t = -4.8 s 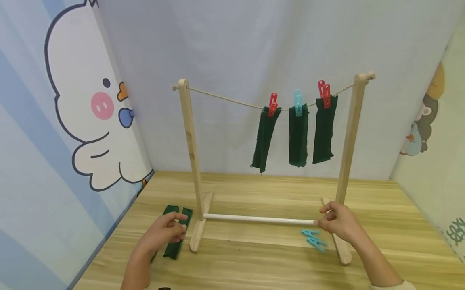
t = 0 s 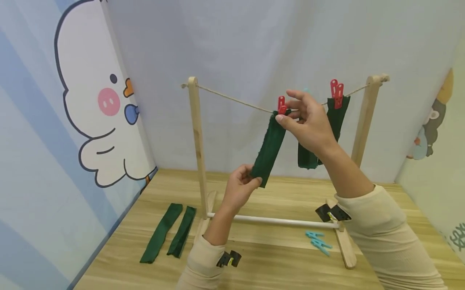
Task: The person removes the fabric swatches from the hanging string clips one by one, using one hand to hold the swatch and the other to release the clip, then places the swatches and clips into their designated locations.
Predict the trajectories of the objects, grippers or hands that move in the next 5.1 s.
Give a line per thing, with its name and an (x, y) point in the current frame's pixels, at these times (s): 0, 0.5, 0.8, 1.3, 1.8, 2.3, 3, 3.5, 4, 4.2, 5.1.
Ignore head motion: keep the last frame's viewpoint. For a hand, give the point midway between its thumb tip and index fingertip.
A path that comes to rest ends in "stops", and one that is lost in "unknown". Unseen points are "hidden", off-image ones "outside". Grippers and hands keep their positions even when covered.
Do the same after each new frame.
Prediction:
dark green fabric swatch: (270, 149) (268, 148) (268, 148) (269, 148) (269, 153) (257, 188) (246, 200) (235, 209) (223, 208) (220, 214) (215, 240)
red plastic clip: (282, 106) (287, 115) (289, 116) (292, 114) (298, 105) (302, 127) (302, 163) (304, 183) (309, 203) (311, 213) (319, 230)
left hand: (256, 174) (255, 173) (257, 173) (262, 177) (260, 179) (255, 186) (243, 197) (232, 206) (221, 207) (218, 211) (208, 238)
right hand: (276, 107) (281, 119) (284, 121) (289, 119) (299, 112) (300, 132) (301, 166) (302, 184) (307, 200) (309, 208) (315, 229)

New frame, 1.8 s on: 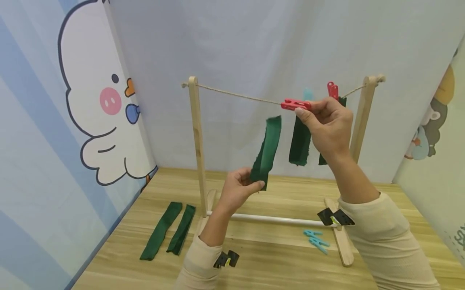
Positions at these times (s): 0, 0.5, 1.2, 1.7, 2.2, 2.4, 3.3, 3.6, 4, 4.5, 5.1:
dark green fabric swatch: (267, 152) (255, 186) (245, 198) (233, 207) (222, 206) (219, 213) (214, 238) (213, 238) (213, 249) (212, 250) (213, 253)
red plastic clip: (295, 105) (299, 126) (299, 162) (301, 182) (307, 202) (309, 212) (317, 230) (319, 234) (316, 238) (315, 245) (318, 248)
left hand: (258, 178) (253, 184) (242, 196) (231, 205) (220, 205) (217, 209) (207, 236) (204, 240) (199, 254) (195, 259) (200, 262)
right hand: (296, 112) (298, 132) (298, 165) (299, 183) (305, 200) (307, 207) (313, 229) (314, 233) (312, 235) (311, 240) (318, 249)

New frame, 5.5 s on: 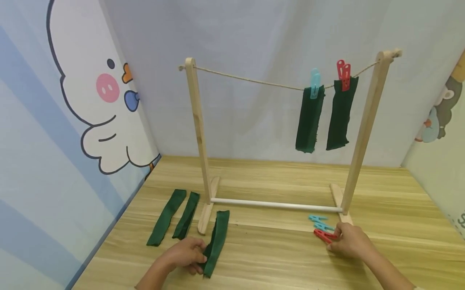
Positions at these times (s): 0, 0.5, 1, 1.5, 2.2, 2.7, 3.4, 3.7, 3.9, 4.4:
left hand: (206, 249) (205, 245) (203, 242) (218, 229) (236, 208) (249, 195) (268, 176) (275, 166) (280, 160) (289, 147)
right hand: (324, 237) (323, 237) (324, 229) (325, 212) (329, 186) (335, 159) (339, 134) (342, 125) (341, 121) (335, 108)

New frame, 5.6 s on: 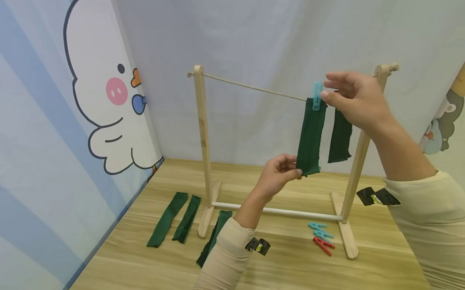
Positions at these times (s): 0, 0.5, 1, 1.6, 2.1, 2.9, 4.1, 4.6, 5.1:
dark green fabric swatch: (311, 137) (310, 139) (303, 138) (300, 137) (304, 138) (287, 178) (273, 201) (265, 202) (258, 202)
light blue plastic clip: (318, 96) (315, 96) (317, 101) (320, 101) (328, 95) (337, 115) (331, 167) (326, 184) (323, 196)
left hand: (294, 167) (291, 166) (285, 163) (282, 163) (283, 168) (277, 174) (263, 195) (257, 197) (249, 196)
right hand: (316, 88) (309, 91) (311, 105) (316, 105) (330, 96) (336, 117) (330, 171) (325, 186) (323, 197)

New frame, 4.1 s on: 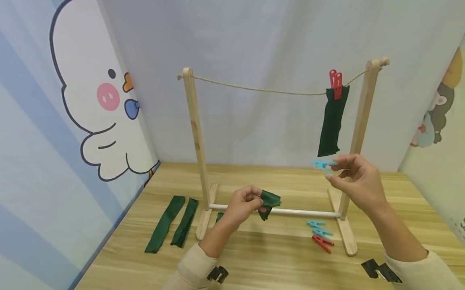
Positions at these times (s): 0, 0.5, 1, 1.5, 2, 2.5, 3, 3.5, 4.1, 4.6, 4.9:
dark green fabric swatch: (269, 201) (261, 203) (254, 203) (249, 211) (241, 223) (238, 231) (238, 235) (236, 242) stops
light blue plastic clip: (325, 165) (321, 182) (319, 194) (313, 211) (311, 224) (315, 234) (316, 241) (320, 250) (321, 253) stops
left hand: (259, 195) (253, 197) (245, 197) (239, 206) (232, 218) (233, 229) (232, 235) (224, 251) (223, 254) (220, 252) (225, 244)
right hand: (324, 169) (320, 185) (318, 196) (313, 211) (310, 220) (313, 231) (314, 238) (322, 246) (326, 251) (324, 250) (326, 243)

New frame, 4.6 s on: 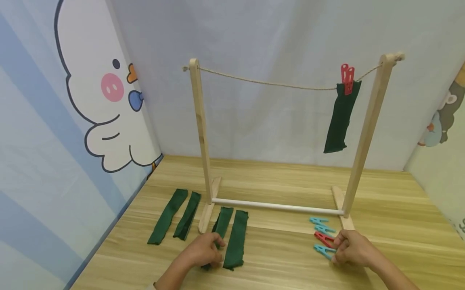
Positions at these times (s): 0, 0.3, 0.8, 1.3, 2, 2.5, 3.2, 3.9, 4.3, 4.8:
left hand: (222, 247) (228, 239) (239, 231) (252, 216) (269, 197) (284, 185) (303, 168) (315, 150) (320, 148) (327, 153)
right hand: (326, 247) (329, 240) (330, 229) (334, 209) (342, 177) (352, 153) (356, 118) (363, 89) (361, 83) (352, 75)

